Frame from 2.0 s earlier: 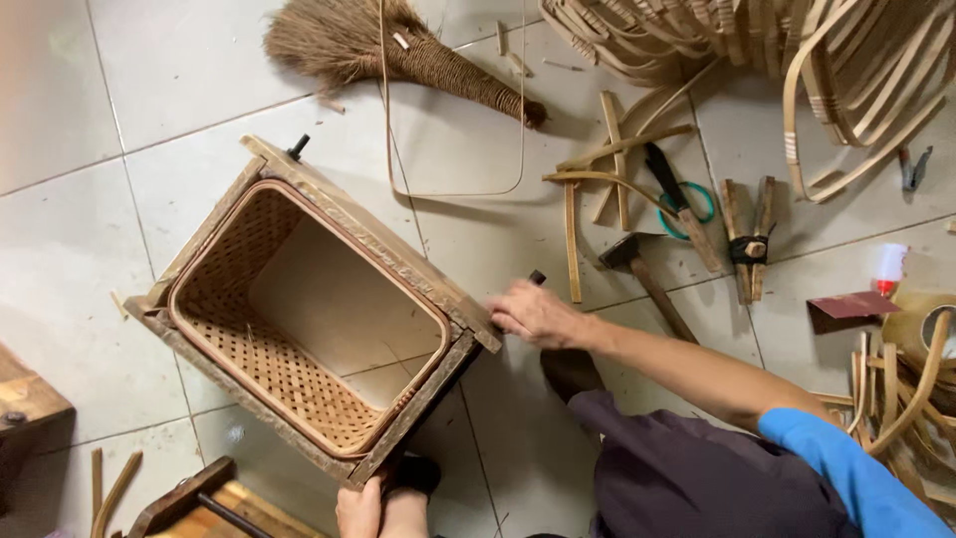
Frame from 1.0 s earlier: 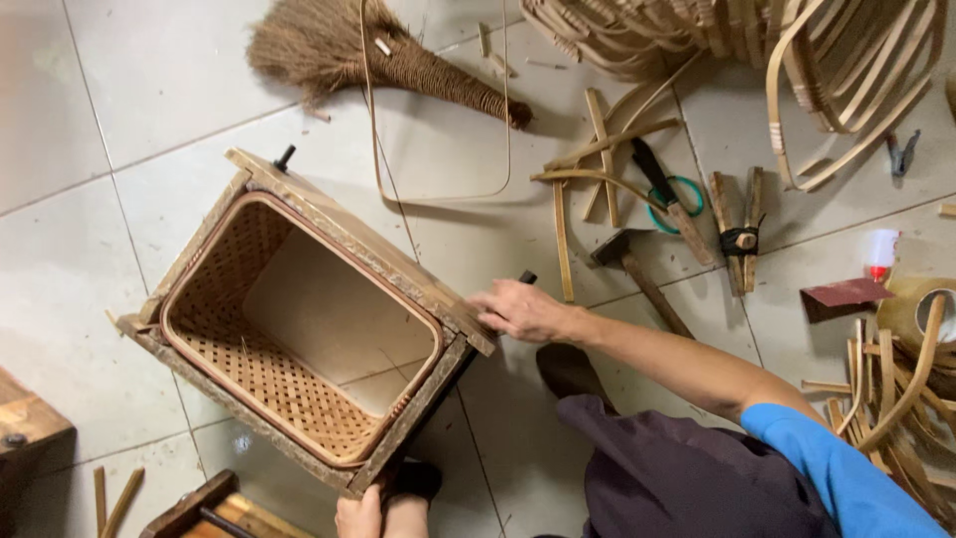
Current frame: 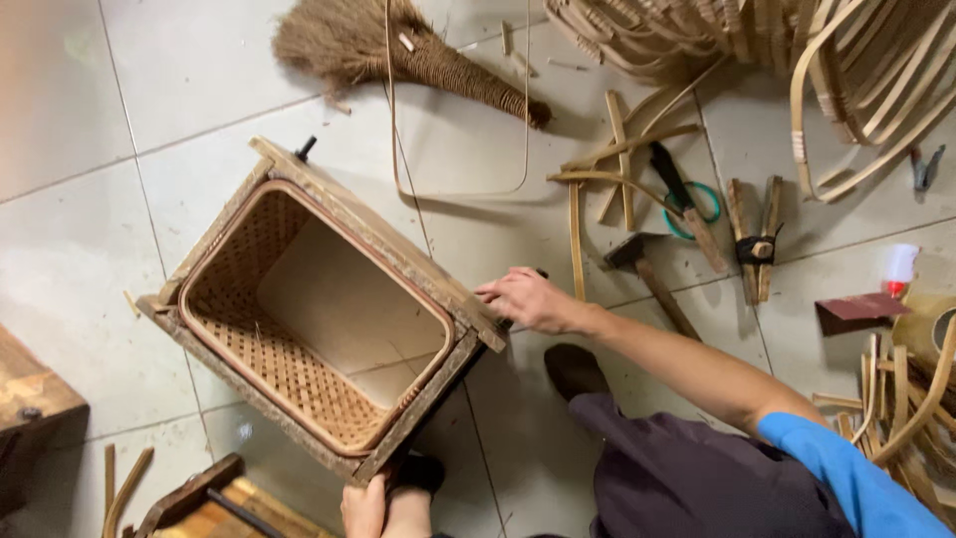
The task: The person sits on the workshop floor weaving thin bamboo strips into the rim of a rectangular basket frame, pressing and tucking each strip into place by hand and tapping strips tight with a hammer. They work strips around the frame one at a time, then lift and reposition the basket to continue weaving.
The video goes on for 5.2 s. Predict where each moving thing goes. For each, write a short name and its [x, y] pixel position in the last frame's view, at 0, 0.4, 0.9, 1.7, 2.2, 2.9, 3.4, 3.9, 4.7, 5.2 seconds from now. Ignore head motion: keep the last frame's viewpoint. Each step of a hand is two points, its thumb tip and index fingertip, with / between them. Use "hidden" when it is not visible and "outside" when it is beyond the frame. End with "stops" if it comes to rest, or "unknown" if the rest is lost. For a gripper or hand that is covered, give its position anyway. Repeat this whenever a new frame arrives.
woven bamboo basket: [315, 317] [315, 317] [315, 317] [315, 317] [315, 317] [327, 315] [338, 309] [360, 318] [336, 328] [340, 329]
wooden clamp mold frame: [318, 312] [320, 312] [321, 313] [324, 310] [326, 311] [329, 320] [338, 315] [359, 324] [332, 344] [340, 337]
dark metal socket wrench: [524, 293] [523, 291] [528, 291] [527, 236] stops
left hand: [390, 467]/[381, 461] [384, 470]/[371, 464] [384, 469]/[373, 467] [384, 468]/[374, 469] [386, 464]/[375, 462] [411, 453]/[382, 444] [417, 454]/[387, 450] [442, 465]/[391, 465] [373, 405]/[339, 399] [295, 385]/[246, 371]
right hand: [500, 303]/[486, 300] [503, 306]/[490, 311] [500, 325]/[489, 311] [506, 297]/[494, 299] [513, 294]/[502, 298] [497, 339]/[481, 287] [520, 327]/[498, 277] [547, 335]/[524, 287] [634, 279]/[633, 263] [688, 218]/[701, 194]

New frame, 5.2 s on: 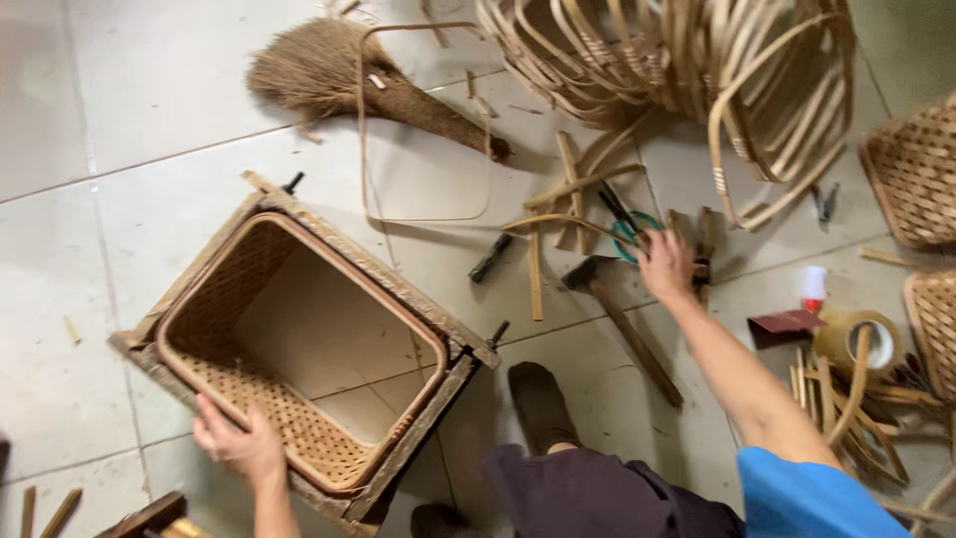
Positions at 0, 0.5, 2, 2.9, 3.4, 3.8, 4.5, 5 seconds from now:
woven bamboo basket: [302, 353] [339, 334] [357, 326] [355, 330] [350, 332] [352, 334] [324, 345] [324, 347]
wooden-handled knife: [632, 229] [477, 212] [177, 237] [236, 173] [258, 171] [252, 165] [484, 212] [528, 245]
left hand: [250, 413]/[196, 400] [279, 396]/[225, 380] [293, 397]/[238, 380] [293, 400]/[243, 383] [289, 400]/[235, 383] [290, 404]/[236, 385] [344, 387]/[303, 376] [452, 385]/[440, 375]
right hand: [635, 244]/[645, 222] [491, 229]/[485, 203] [194, 232]/[211, 228] [253, 156]/[266, 151] [280, 167]/[284, 167] [285, 156]/[295, 150] [488, 215]/[474, 200] [527, 352]/[492, 321]

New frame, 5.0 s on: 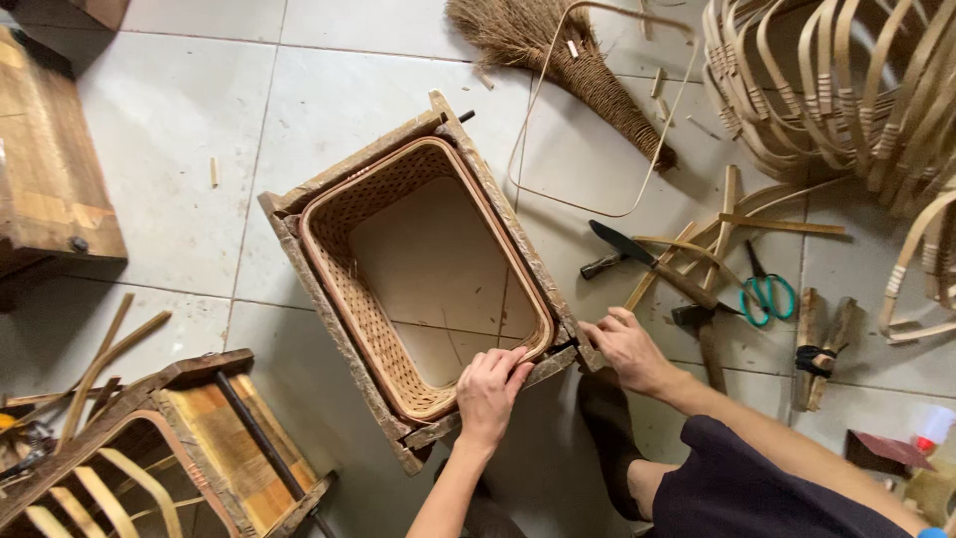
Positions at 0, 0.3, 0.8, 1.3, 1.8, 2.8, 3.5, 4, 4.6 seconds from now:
woven bamboo basket: [426, 279] [428, 280] [430, 280] [422, 279] [432, 278] [436, 265] [442, 269] [438, 276] [420, 252]
left hand: [529, 365]/[520, 350] [530, 365]/[522, 349] [533, 364]/[526, 349] [527, 367]/[518, 358] [415, 397]/[372, 373] [444, 449]/[406, 426] [397, 361]/[361, 326] [402, 369]/[360, 337] [355, 346]/[338, 300]
right hand: [599, 364]/[579, 321] [601, 349]/[579, 313] [577, 374]/[575, 307] [580, 374]/[574, 317] [584, 370]/[566, 313] [490, 383]/[483, 369] [533, 271]/[515, 216] [536, 276]/[508, 224] [515, 230]/[496, 176]

